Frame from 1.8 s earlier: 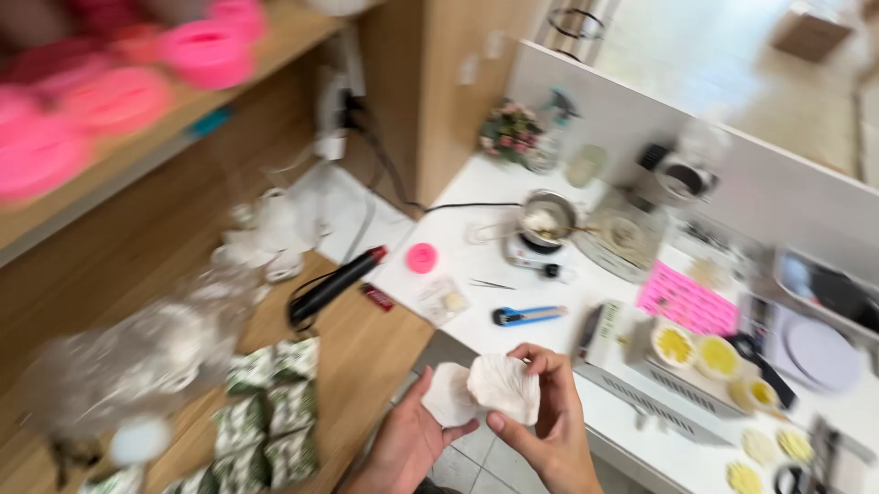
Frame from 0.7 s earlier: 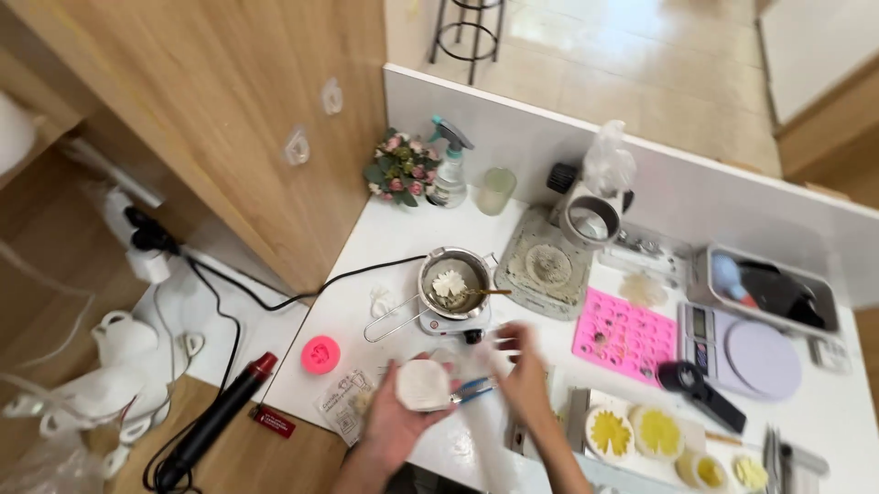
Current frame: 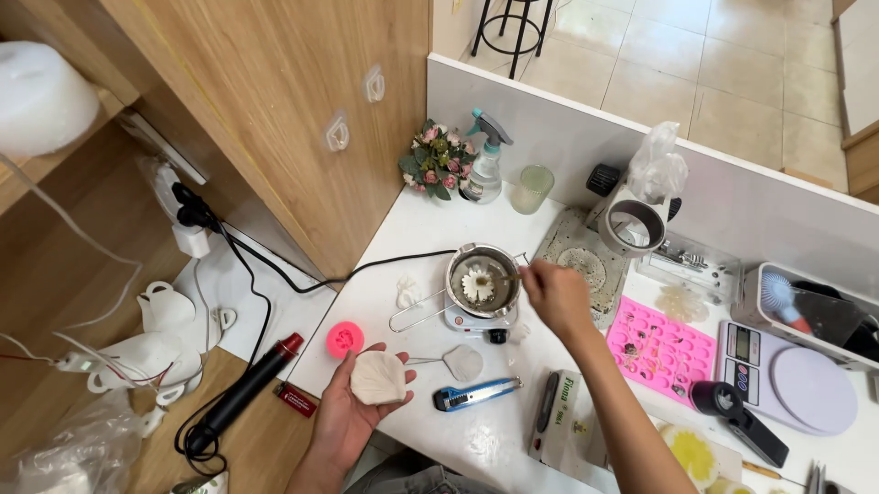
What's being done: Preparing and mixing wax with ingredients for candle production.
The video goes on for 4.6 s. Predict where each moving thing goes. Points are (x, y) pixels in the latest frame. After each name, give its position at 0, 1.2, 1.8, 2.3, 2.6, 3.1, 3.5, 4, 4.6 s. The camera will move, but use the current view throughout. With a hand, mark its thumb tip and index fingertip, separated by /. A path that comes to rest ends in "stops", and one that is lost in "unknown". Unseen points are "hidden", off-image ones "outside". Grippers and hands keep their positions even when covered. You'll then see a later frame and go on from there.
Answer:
larger white silicone petal mold: (378, 377) (400, 385) (411, 384) (398, 389) stops
long gold spoon: (508, 277) (548, 290) (531, 297) (524, 296) (515, 301) (513, 297) (520, 306) (513, 304) (512, 312)
left hand: (347, 357)/(382, 349) (378, 356)/(408, 356) (390, 355)/(421, 355) (388, 361)/(411, 360) (390, 360)/(412, 359) (381, 364)/(401, 360) stops
right hand: (522, 269)/(534, 281) (549, 285)/(559, 298) (530, 302)/(541, 307) (536, 308)/(541, 311) (528, 312)/(538, 316) (533, 313)/(537, 312) (528, 317)/(536, 320) (518, 313)/(526, 317) (530, 320)/(537, 323)

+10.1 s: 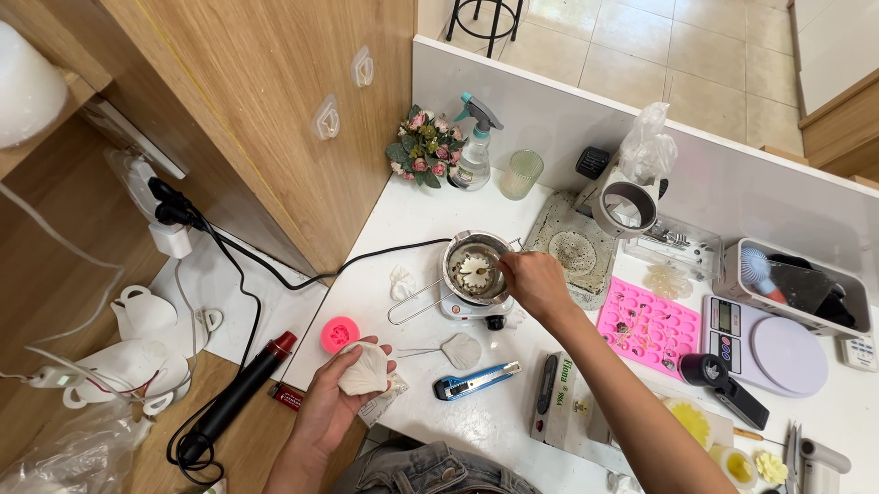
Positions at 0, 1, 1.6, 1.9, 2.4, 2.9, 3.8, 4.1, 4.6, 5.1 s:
larger white silicone petal mold: (364, 369) (360, 370) (311, 420) outside outside outside (306, 455) outside (314, 425) (403, 307)
long gold spoon: (493, 269) (509, 270) (512, 269) (512, 269) (512, 269) (512, 269) (512, 269) (512, 269) (512, 269) (514, 261)
crumpled white tissue: (402, 283) (402, 283) (402, 283) (402, 283) (402, 283) (402, 283) (406, 306) (395, 305) stops
left hand: (353, 347)/(376, 341) (350, 347)/(371, 340) (295, 403)/(318, 386) outside/(267, 482) outside/(274, 483) (252, 483)/(274, 460) (288, 441)/(309, 420) outside/(279, 484) (297, 409)/(320, 391) (415, 298)/(410, 290)
right hand: (499, 265)/(509, 271) (535, 264)/(536, 254) (408, 361)/(413, 334) (402, 310)/(409, 304) (406, 326)/(407, 323) (409, 330)/(413, 328) (396, 328)/(418, 313) (398, 318)/(400, 315) (436, 347)/(438, 321) (542, 257)/(543, 250)

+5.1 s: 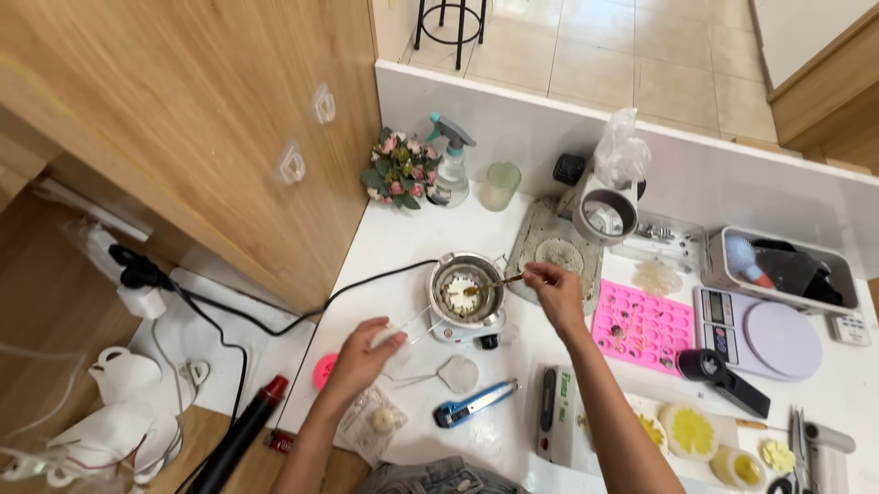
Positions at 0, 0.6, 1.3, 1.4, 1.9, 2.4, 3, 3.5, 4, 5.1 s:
larger white silicone petal mold: (389, 343) (407, 353) (400, 354) (403, 353) (403, 354) (406, 358) (407, 360) stops
long gold spoon: (497, 283) (489, 284) (469, 290) (468, 288) (471, 292) (459, 287) (466, 291) (477, 298) (480, 302) (491, 305)
left hand: (399, 334)/(394, 324) (418, 334)/(403, 333) (415, 334)/(407, 347) (416, 334)/(408, 348) (414, 335)/(408, 347) (417, 338)/(406, 344) (417, 340)/(409, 349) (416, 343)/(411, 351) (417, 348)/(405, 347) (425, 349)/(410, 368)
right hand: (526, 274)/(527, 265) (515, 273)/(508, 277) (483, 288)/(480, 283) (480, 287)/(478, 283) (479, 291)/(477, 287) (473, 283)/(470, 279) (480, 287)/(477, 284) (493, 293)/(489, 290) (507, 294)/(501, 292) (527, 304)/(519, 314)

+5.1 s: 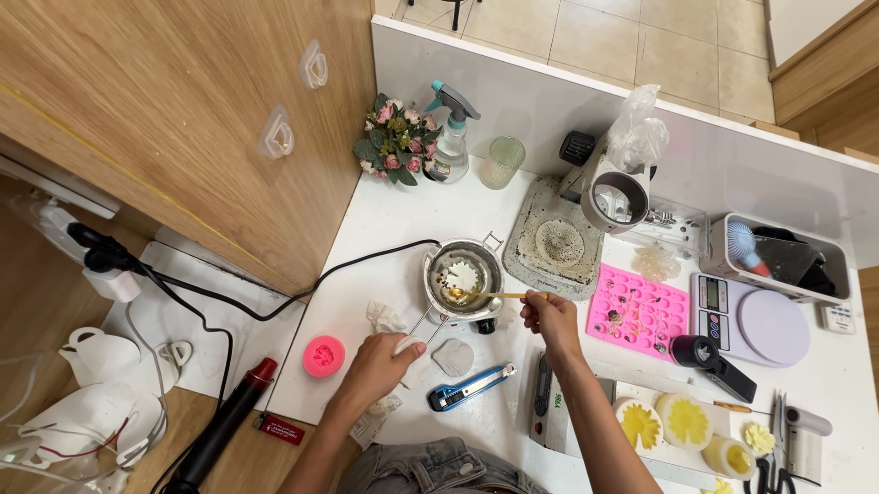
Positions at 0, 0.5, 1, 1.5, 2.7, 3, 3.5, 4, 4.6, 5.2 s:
larger white silicone petal mold: (409, 357) (392, 325) (458, 281) (447, 279) (426, 334) (416, 319) (402, 301) (417, 280) (467, 267) (458, 257)
long gold spoon: (494, 294) (510, 279) (505, 276) (515, 270) (492, 297) (497, 288) (507, 282) (524, 271) (517, 270) (519, 266)
left hand: (425, 342)/(407, 360) (395, 305)/(384, 306) (435, 251)/(467, 266) (419, 265)/(437, 260) (405, 320)/(419, 318) (394, 304)/(403, 301) (381, 287)/(391, 285) (396, 266)/(408, 264) (442, 252)/(459, 254) (431, 250)/(445, 247)
right hand: (532, 292)/(523, 303) (553, 280)/(543, 290) (552, 277)/(542, 283) (567, 273)/(555, 280) (523, 295)/(515, 303) (533, 286)/(524, 297) (545, 282)/(536, 291) (568, 272)/(558, 282) (564, 267)/(554, 272) (565, 262)/(554, 268)

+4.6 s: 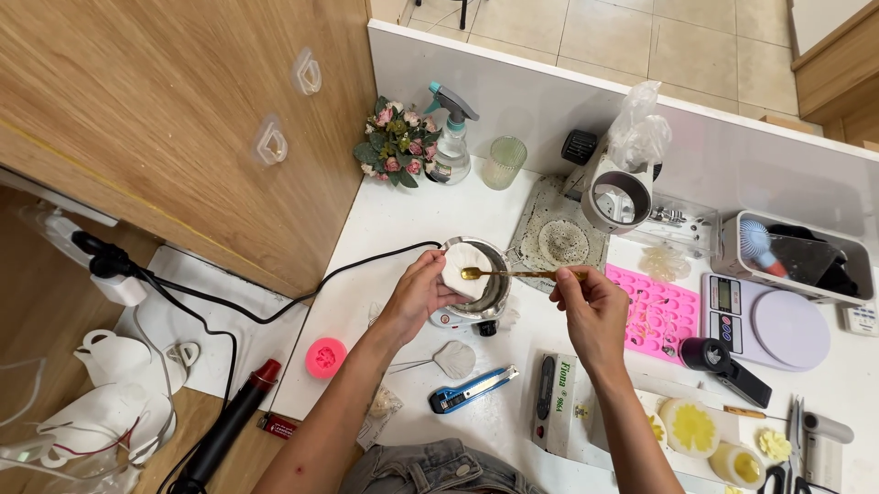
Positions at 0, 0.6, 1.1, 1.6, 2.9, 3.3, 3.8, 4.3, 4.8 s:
larger white silicone petal mold: (466, 270) (457, 260) (451, 256) (459, 271) (420, 316) (420, 326) (420, 317) (433, 290) (463, 276)
long gold spoon: (515, 273) (518, 268) (512, 272) (509, 262) (495, 297) (492, 296) (497, 297) (496, 284) (519, 269)
left hand: (440, 255)/(458, 257) (429, 253)/(444, 250) (425, 254)/(440, 247) (429, 255)/(447, 257) (405, 293)/(417, 303) (403, 308)/(417, 314) (402, 302)/(415, 306) (414, 270)/(427, 282) (441, 255)/(455, 268)
right hand: (562, 270)/(553, 275) (564, 264)/(554, 271) (560, 268)/(550, 275) (555, 261)/(546, 266) (527, 290)/(523, 299) (524, 291)/(522, 299) (530, 296)/(524, 307) (539, 280)/(529, 288) (565, 272)/(557, 273)

